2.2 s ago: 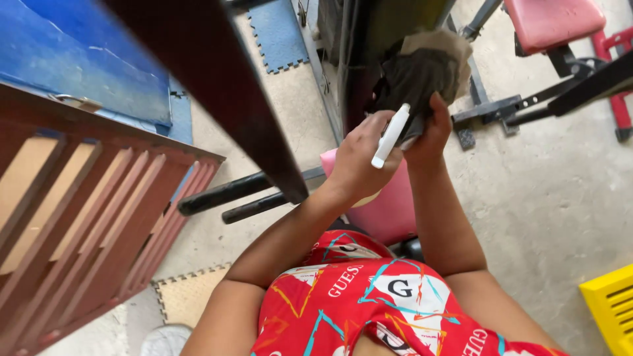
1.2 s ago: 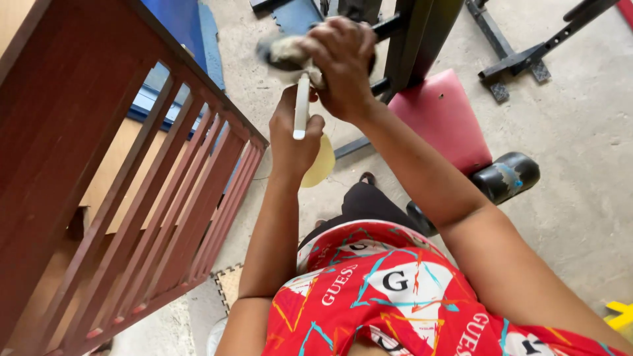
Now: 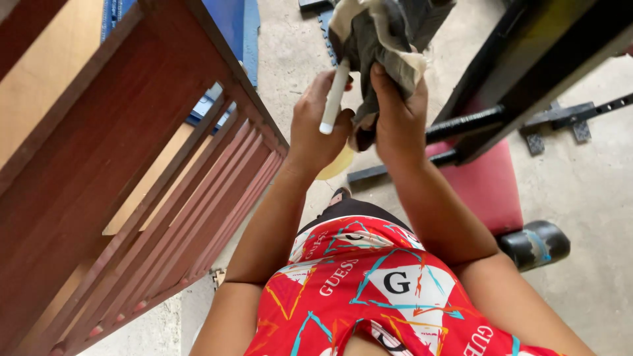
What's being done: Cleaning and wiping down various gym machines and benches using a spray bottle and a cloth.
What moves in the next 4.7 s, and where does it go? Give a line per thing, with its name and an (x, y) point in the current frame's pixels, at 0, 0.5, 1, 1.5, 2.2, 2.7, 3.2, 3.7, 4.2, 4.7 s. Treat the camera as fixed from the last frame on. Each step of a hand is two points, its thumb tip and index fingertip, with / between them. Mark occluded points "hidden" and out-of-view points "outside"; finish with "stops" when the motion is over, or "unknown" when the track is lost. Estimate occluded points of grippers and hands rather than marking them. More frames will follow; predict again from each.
yellow spray bottle with white trigger head: (334, 124) (315, 65) outside (259, 3) outside outside outside outside outside outside
grey and beige cleaning cloth: (378, 54) (367, 4) outside outside outside outside outside outside outside outside
left hand: (342, 113)/(342, 73) (326, 53)/(324, 26) outside outside outside outside outside outside outside outside
right hand: (381, 71)/(385, 50) (365, 24)/(360, 15) outside outside outside outside outside outside outside outside

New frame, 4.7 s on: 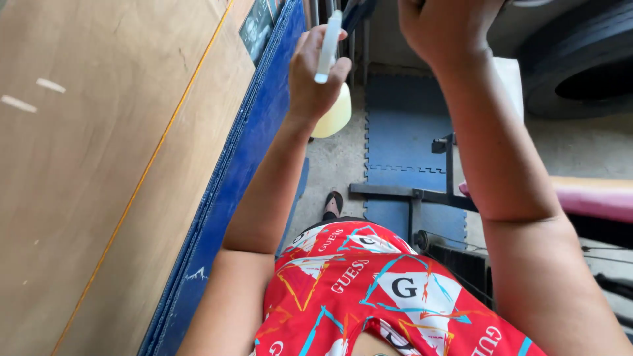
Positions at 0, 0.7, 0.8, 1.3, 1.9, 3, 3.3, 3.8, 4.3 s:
yellow spray bottle with white trigger head: (329, 79) (317, 64) (319, 58) (326, 58) (386, 74) outside (517, 31) (470, 28) (426, 104)
grey and beige cleaning cloth: (364, 10) (367, 54) (377, 20) (488, 58) (491, 32) outside (586, 18) outside (482, 54)
left hand: (337, 61)/(337, 35) (326, 55)/(331, 28) (329, 50)/(332, 22) (343, 54)/(346, 32) (411, 70)/(431, 49) outside (538, 37)/outside (490, 21)/outside (444, 94)/(460, 75)
right hand: outside (355, 59)/(365, 34) (368, 52)/(370, 34) (527, 32)/(498, 17) (487, 36)/(514, 19) outside (515, 17)/outside (474, 3)/outside (471, 65)/(485, 45)

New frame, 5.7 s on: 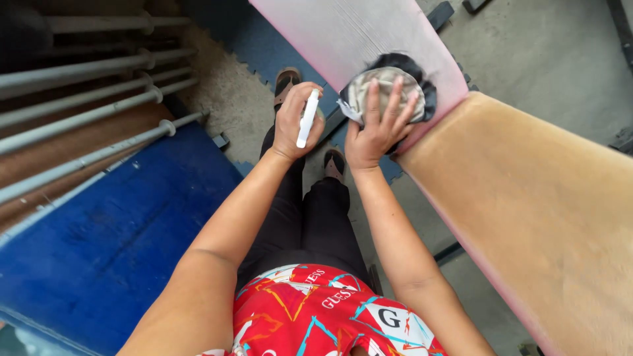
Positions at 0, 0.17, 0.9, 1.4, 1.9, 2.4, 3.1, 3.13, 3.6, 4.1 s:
yellow spray bottle with white trigger head: (309, 121) (277, 97) outside outside (229, 39) (202, 15) outside outside outside outside
grey and beige cleaning cloth: (386, 94) (337, 51) outside outside outside outside outside outside outside outside
left hand: (313, 112)/(315, 89) (286, 89)/(284, 62) outside outside (253, 40)/(257, 10) (220, 19)/outside outside outside outside outside
right hand: (351, 107)/(368, 79) (311, 74)/(306, 40) outside outside (344, 9)/outside outside outside outside (386, 27)/outside (302, 14)/outside

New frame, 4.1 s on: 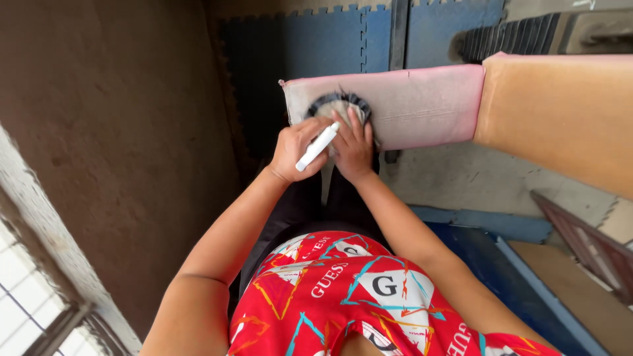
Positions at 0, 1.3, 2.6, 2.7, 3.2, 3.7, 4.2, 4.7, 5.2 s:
yellow spray bottle with white trigger head: (315, 148) (328, 122) (397, 121) (397, 111) (387, 81) (394, 76) (401, 125) (438, 108) (451, 87)
grey and beige cleaning cloth: (338, 112) (336, 96) (460, 79) (454, 67) (453, 65) (343, 115) (358, 141) (443, 130) (449, 107)
left hand: (324, 151)/(333, 125) (335, 119)/(349, 94) (403, 125)/(417, 103) (404, 115)/(414, 90) (398, 74)/(414, 55) (399, 83)/(420, 70) (410, 135)/(430, 129) (447, 111)/(467, 106) (462, 92)/(483, 87)
right hand: (341, 135)/(336, 118) (334, 112)/(332, 96) (436, 103)/(454, 81) (427, 90)/(444, 70) (431, 79)/(449, 65) (346, 127)/(346, 111) (337, 138)/(365, 136) (430, 122)/(448, 137) (428, 116)/(449, 106)

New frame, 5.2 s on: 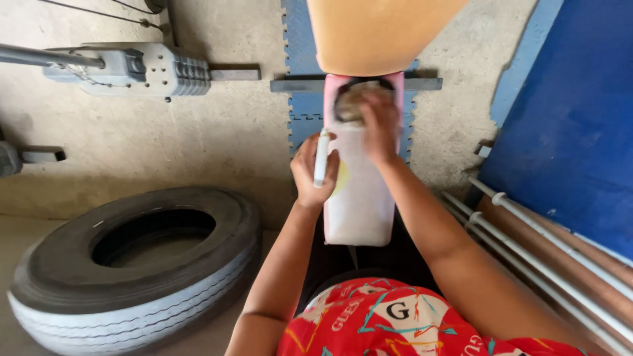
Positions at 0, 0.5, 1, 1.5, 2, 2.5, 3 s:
yellow spray bottle with white trigger head: (326, 166) (305, 120) (287, 120) (293, 111) (332, 116) (367, 111) (372, 96)
grey and beige cleaning cloth: (362, 101) (369, 5) (329, 50) (360, 71) (407, 53) outside outside
left hand: (333, 151)/(330, 133) (316, 100)/(315, 81) (298, 106)/(299, 86) (303, 99)/(307, 80) (346, 100)/(349, 78) (382, 95)/(387, 69) (386, 69)/(388, 27)
right hand: (368, 121)/(360, 102) (347, 34)/(373, 7) (323, 54)/(312, 32) (345, 79)/(345, 66) (395, 39)/(429, 36) outside outside

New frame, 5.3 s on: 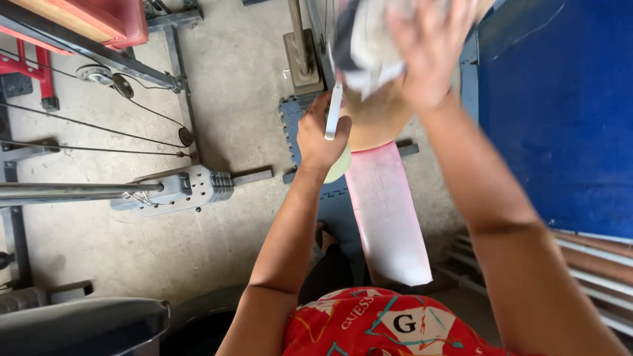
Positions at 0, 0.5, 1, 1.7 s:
yellow spray bottle with white trigger head: (334, 133) (332, 152) (335, 139) (346, 155)
grey and beige cleaning cloth: (381, 42) (358, 88) (358, 76) (359, 57)
left hand: (342, 121)/(338, 100) (340, 131)/(334, 117) (338, 123)/(334, 103) (348, 141)/(343, 123)
right hand: (378, 67)/(381, 38) (344, 100)/(332, 82) unknown

